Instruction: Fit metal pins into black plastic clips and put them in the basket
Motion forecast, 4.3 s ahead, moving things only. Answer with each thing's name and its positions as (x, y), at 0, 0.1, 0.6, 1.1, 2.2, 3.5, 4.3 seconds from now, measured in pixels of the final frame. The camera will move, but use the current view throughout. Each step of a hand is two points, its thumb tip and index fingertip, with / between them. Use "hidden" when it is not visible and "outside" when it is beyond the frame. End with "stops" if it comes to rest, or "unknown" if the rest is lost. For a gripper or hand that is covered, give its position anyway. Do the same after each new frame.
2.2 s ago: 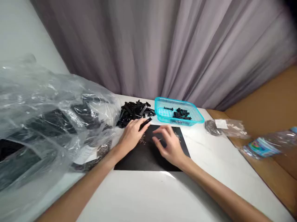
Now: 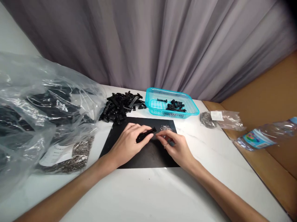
black plastic clip: (146, 134) (144, 134) (146, 136) (149, 135) (152, 133) (154, 141) (155, 143)
thin metal tool: (167, 144) hidden hidden hidden hidden (163, 151) hidden
left hand: (152, 134)/(152, 131) (153, 135)/(150, 132) (152, 128)/(153, 129) (156, 135)/(155, 137) (151, 143)/(157, 122) (152, 145)/(163, 132) (152, 147)/(165, 134)
right hand: (160, 138)/(157, 138) (160, 137)/(158, 137) (160, 135)/(160, 137) (160, 136)/(158, 135) (160, 139)/(159, 140) (161, 151)/(156, 154) (156, 154)/(158, 152)

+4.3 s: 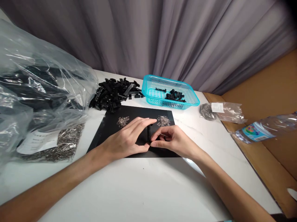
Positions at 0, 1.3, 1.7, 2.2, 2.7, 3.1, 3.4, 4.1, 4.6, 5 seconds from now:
black plastic clip: (149, 134) (148, 132) (148, 133) (145, 126) (145, 128) (145, 128) (146, 129) (148, 128) (149, 129) (150, 132)
left hand: (146, 137)/(160, 123) (146, 137)/(156, 121) (145, 138)/(156, 124) (149, 138)/(148, 113) (148, 138)/(149, 119) (148, 140)/(149, 120) (148, 140)/(150, 120) (153, 139)/(149, 116) (153, 139)/(150, 117) (153, 144)/(151, 118)
right hand: (150, 144)/(152, 143) (150, 141)/(152, 142) (148, 142)/(152, 144) (161, 125)/(155, 135) (155, 127)/(153, 135) (156, 128)/(152, 137) (155, 128)/(151, 139) (168, 134)/(159, 127) (167, 121)/(165, 123) (162, 125)/(162, 125)

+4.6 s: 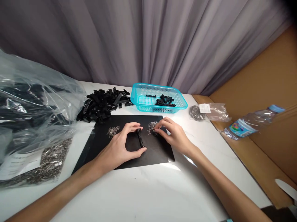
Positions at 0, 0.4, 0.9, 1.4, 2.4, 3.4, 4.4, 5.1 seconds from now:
black plastic clip: (140, 138) (141, 141) (142, 144) (145, 146) stops
left hand: (145, 148)/(140, 126) (145, 153)/(142, 127) (145, 156)/(143, 130) (147, 159)/(144, 131) stops
right hand: (157, 129)/(155, 130) (153, 133)/(153, 132) (152, 134)/(152, 134) (150, 135)/(148, 136) (148, 135)/(148, 135) (148, 136)/(148, 136) (146, 138)/(143, 139) (148, 138)/(145, 138)

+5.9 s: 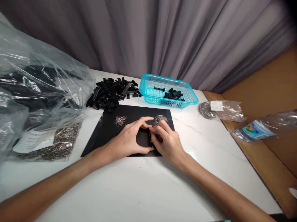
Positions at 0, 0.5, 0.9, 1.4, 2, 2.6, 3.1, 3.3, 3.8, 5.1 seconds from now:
black plastic clip: (150, 138) (149, 138) (148, 138) (149, 139) (149, 139) (149, 138) (149, 137) (149, 137) (142, 128) (145, 132)
thin metal tool: (155, 141) (163, 117) (160, 126) (157, 127) (158, 127) (160, 124) (160, 125) (162, 124) hidden (157, 135)
left hand: (151, 148)/(153, 120) (150, 150)/(151, 117) (150, 151)/(152, 120) (151, 151)/(152, 122) (151, 149)/(153, 123) (151, 149)/(151, 127) (152, 149)/(153, 130) (150, 149)/(151, 129) (145, 138)/(145, 115) (147, 143)/(148, 121)
right hand: (154, 131)/(151, 133) (162, 123)/(153, 121) (159, 121)/(156, 129) (154, 126)/(152, 130) (155, 127)/(149, 130) (155, 124)/(152, 130) (154, 127)/(151, 133) (161, 121)/(155, 128) (155, 133)/(150, 126) (159, 131)/(152, 134)

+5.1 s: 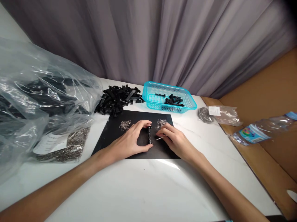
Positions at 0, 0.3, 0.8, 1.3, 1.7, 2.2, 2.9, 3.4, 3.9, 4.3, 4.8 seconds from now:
black plastic clip: (149, 135) (150, 135) (150, 135) (159, 120) hidden hidden hidden hidden hidden hidden hidden
black plastic clip: hidden hidden hidden hidden hidden hidden (140, 123) (146, 129) (145, 129) (145, 127) (150, 128)
left hand: (152, 145)/(152, 125) (152, 146)/(152, 125) (151, 145)/(153, 124) (150, 136)/(149, 119) (125, 112)/(126, 112) (121, 113)/(123, 112) (145, 128)/(145, 126) (147, 139)/(148, 126) (151, 140)/(148, 124) (149, 130)/(151, 124) (150, 135)/(151, 122)
right hand: (162, 134)/(156, 137) (160, 136)/(159, 136) (159, 135)/(158, 136) (159, 126)/(160, 129) (179, 105)/(177, 107) (155, 131)/(153, 133) (154, 133)/(149, 133) (155, 132)/(152, 128) (152, 133)/(152, 126) (154, 130)/(153, 131) (156, 129)/(154, 124)

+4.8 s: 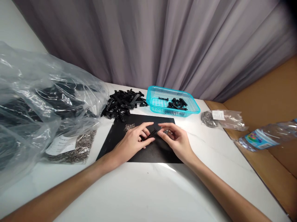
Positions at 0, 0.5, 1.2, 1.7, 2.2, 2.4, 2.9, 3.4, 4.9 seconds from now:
black plastic clip: (154, 131) (145, 136) (153, 138) (154, 138) (154, 138) (154, 138) (156, 138) (156, 139) (154, 141)
thin metal tool: hidden hidden hidden hidden hidden hidden (157, 134) (156, 138) (164, 130)
left hand: (154, 138)/(155, 125) (151, 134)/(157, 138) (158, 150)/(155, 128) (159, 148)/(156, 133) (160, 148)/(157, 133) (161, 147)/(157, 133) (161, 147)/(157, 134) (160, 148)/(159, 134) (160, 152)/(160, 133)
right hand: (160, 132)/(158, 127) (160, 132)/(159, 127) (160, 131)/(160, 133) (156, 130)/(155, 131) (156, 130)/(155, 130) (155, 130)/(155, 131) (158, 132)/(155, 133) (157, 133)/(155, 136) (163, 128)/(158, 133)

